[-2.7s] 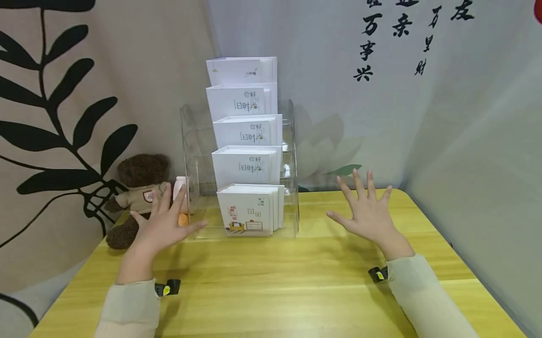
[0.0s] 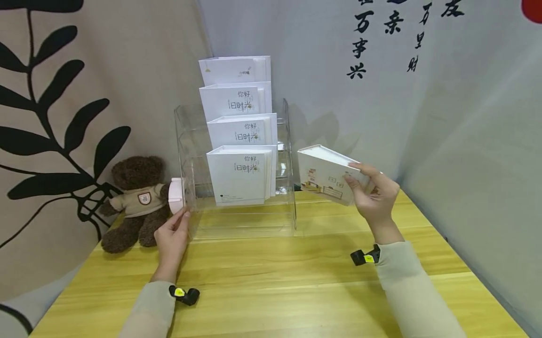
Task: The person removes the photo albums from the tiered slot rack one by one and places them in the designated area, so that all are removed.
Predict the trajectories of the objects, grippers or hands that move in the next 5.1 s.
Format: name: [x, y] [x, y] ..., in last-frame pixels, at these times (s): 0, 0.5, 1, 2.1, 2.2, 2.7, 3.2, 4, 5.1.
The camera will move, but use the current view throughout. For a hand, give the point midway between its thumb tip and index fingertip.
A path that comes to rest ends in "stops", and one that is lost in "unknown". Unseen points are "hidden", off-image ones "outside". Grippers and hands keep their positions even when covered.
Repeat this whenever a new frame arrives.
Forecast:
white photo album with colorful illustration: [328, 176] [334, 196] [333, 196] [327, 202] [327, 204] [326, 207] stops
right hand: [342, 171] [343, 191] [333, 209] [336, 207] [336, 206] [338, 206] [339, 203] [337, 204] [321, 202]

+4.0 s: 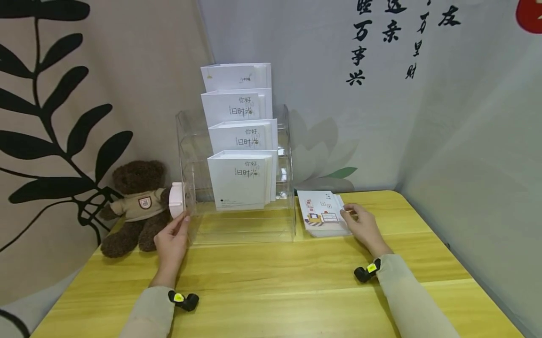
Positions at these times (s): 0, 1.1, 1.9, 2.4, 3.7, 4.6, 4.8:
right hand: [337, 208] [321, 207] [265, 163] [248, 167] [251, 180] [253, 185] [253, 185]

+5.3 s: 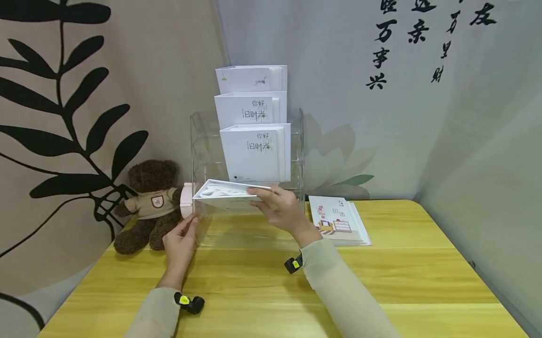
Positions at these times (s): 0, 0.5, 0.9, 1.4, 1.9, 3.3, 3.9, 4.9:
white photo album with Chinese lettering: [234, 195] [229, 198] [237, 188] [282, 177] [326, 169] [388, 193] [392, 201] [394, 199]
right hand: [246, 198] [239, 202] [251, 195] [298, 182] [341, 173] [396, 188] [391, 209] [392, 215]

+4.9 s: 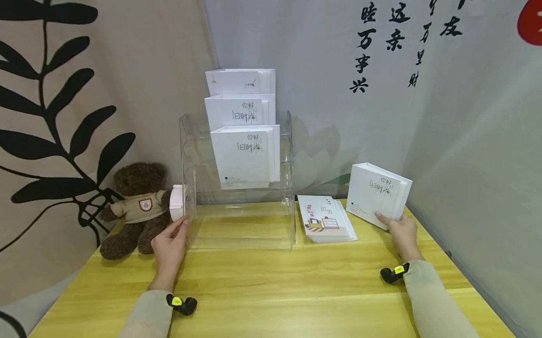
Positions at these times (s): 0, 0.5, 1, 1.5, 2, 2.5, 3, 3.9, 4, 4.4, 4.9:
white photo album with Chinese lettering: [377, 195] [380, 195] [387, 197] [369, 212] [366, 212] stops
right hand: [375, 211] [388, 203] [399, 204] [384, 213] [383, 215] [382, 215] [382, 214] [377, 212] [374, 211] [367, 212] [367, 211]

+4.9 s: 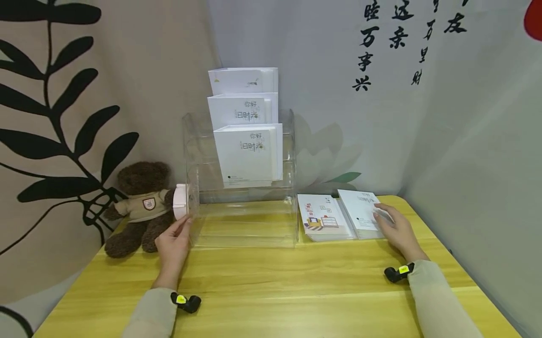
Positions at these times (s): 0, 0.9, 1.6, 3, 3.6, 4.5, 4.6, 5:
white photo album with Chinese lettering: [247, 155] [247, 155] [247, 155] [245, 159] [236, 165] [246, 176] [248, 172] [257, 171]
right hand: [370, 210] [338, 192] [291, 150] [252, 143] [243, 162] [256, 184] [258, 181] [269, 177]

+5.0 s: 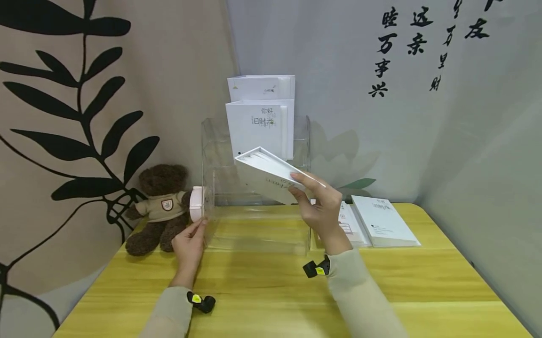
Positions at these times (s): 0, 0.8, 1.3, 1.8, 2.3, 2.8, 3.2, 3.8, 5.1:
white photo album with Chinese lettering: [274, 177] [298, 182] [291, 196] [298, 196] [260, 267] [260, 285] [259, 285] [259, 285] [256, 289]
right hand: [286, 183] [312, 182] [300, 199] [307, 197] [274, 231] [270, 251] [269, 251] [269, 252] [265, 255]

